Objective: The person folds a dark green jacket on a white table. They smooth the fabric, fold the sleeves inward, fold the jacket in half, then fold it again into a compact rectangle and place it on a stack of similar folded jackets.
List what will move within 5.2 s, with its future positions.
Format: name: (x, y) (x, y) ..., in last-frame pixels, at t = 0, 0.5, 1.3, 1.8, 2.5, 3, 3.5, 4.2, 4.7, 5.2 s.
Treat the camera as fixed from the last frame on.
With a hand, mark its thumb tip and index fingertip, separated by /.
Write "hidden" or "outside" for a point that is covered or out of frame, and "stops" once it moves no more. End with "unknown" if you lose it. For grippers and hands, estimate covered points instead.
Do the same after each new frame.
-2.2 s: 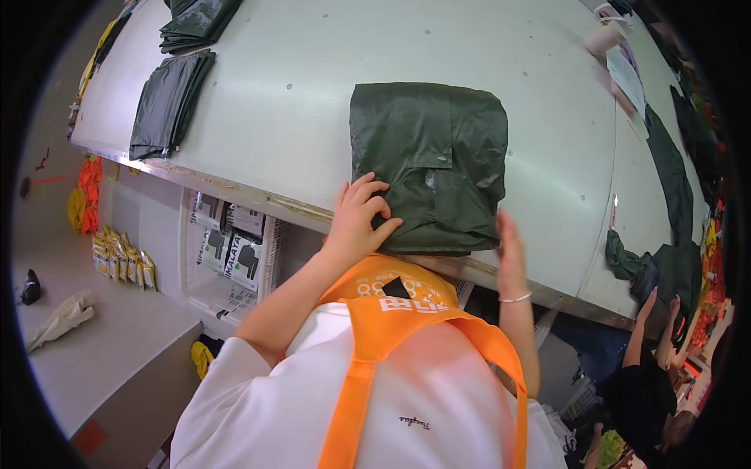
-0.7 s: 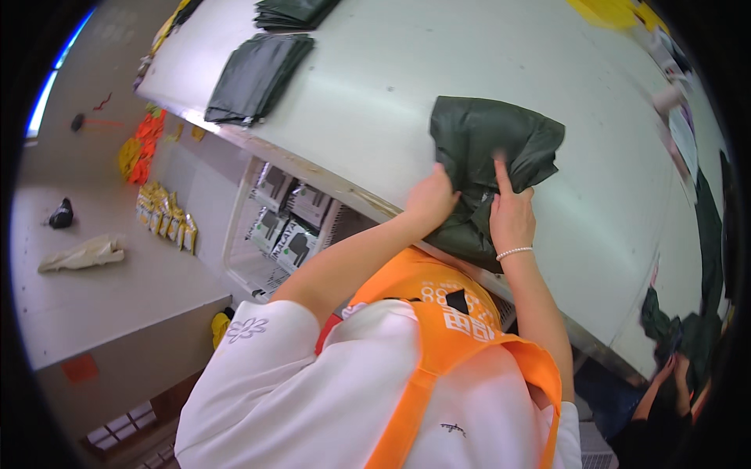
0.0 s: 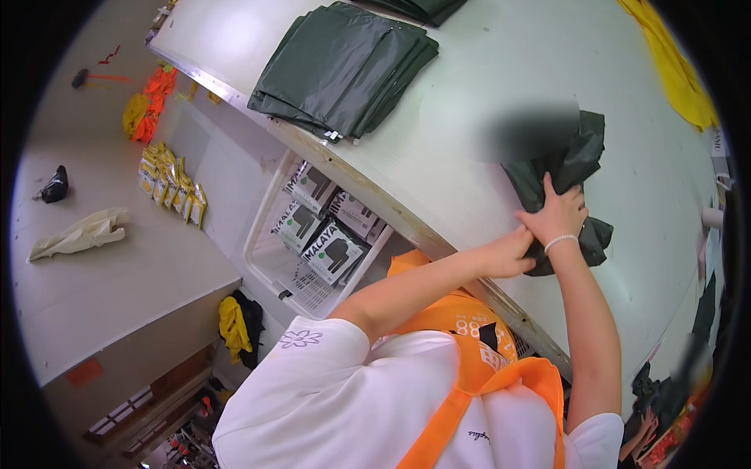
dark green jacket: (556, 182) (553, 180) (567, 340) (530, 292) (535, 325) (541, 313) (547, 301) (583, 215) (599, 250) (608, 260)
dark green packaging bag with printed front: (340, 70) (334, 66) (539, 209) (567, 217) (554, 237) (588, 243) (611, 250) (588, 207) (598, 213) (603, 222)
left hand: (531, 254)/(544, 237) (393, 109)/(385, 78) (531, 242)/(531, 238) (514, 205)/(524, 189) (506, 328)/(497, 319) (562, 329)/(568, 327) (517, 257)/(559, 230) (547, 251)/(550, 234) (585, 264)/(604, 230) (592, 239)/(632, 257)
right hand: (524, 215)/(551, 176) (532, 212)/(549, 172) (541, 377)/(564, 353) (528, 321)/(540, 293) (549, 289)/(556, 279) (552, 276)/(565, 263) (601, 270)/(609, 259) (531, 308)/(537, 285) (556, 268)/(550, 256) (554, 274)/(548, 264)

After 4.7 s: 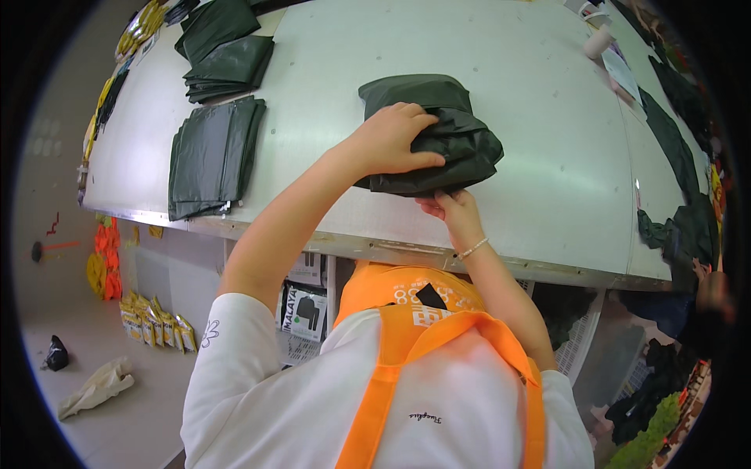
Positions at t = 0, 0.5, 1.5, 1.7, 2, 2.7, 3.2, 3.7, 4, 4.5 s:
dark green jacket: (452, 143) (463, 143) (489, 138) (484, 150) (472, 165) (490, 160) (514, 164) hidden hidden hidden
dark green packaging bag with printed front: (420, 117) (425, 118) (433, 122) (434, 124) (435, 131) (448, 133) (472, 152) (470, 170) (442, 211) (424, 213)
left hand: (431, 161)/(429, 123) (417, 137)/(466, 117) (454, 157)/(486, 126) (445, 170)/(480, 150) (453, 196)/(477, 181) (490, 176)/(502, 158) (498, 206)/(510, 200) (499, 189)/(511, 154) (478, 215)/(487, 176) (460, 208)/(460, 188)
right hand: (436, 190)/(426, 185) (433, 195)/(425, 191) (457, 186)/(462, 185) (480, 191)/(488, 190) (501, 202)/(512, 200) (466, 214)/(466, 214) (502, 228)/(502, 228) (496, 233)/(502, 239) (510, 217)/(515, 211) (466, 205)/(468, 209)

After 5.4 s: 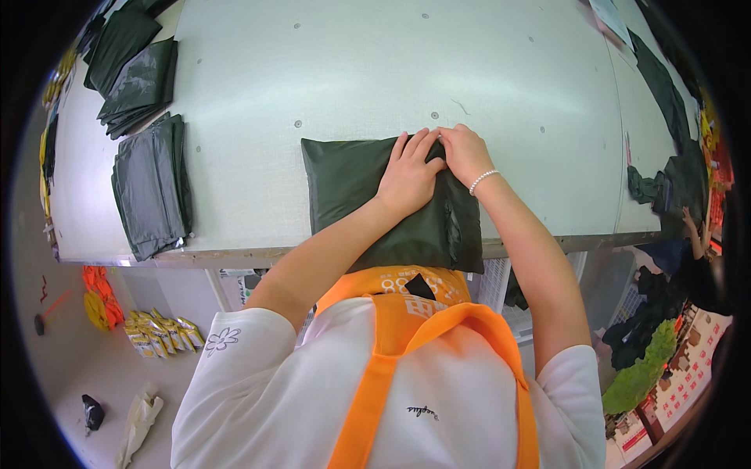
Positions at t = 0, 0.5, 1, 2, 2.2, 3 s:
dark green packaging bag with printed front: (393, 205) (398, 204) (395, 199) (395, 195) (396, 191) (431, 150)
left hand: (429, 171)/(438, 163) (432, 134)/(426, 133) (430, 126)/(422, 128) (451, 154)/(422, 134) (453, 155)/(424, 135) (401, 188)/(357, 157)
right hand: (445, 138)/(442, 138) (443, 138)/(441, 136) (458, 197)/(461, 199) (459, 231)/(459, 224) (459, 256)/(461, 255) (498, 183)/(497, 177)

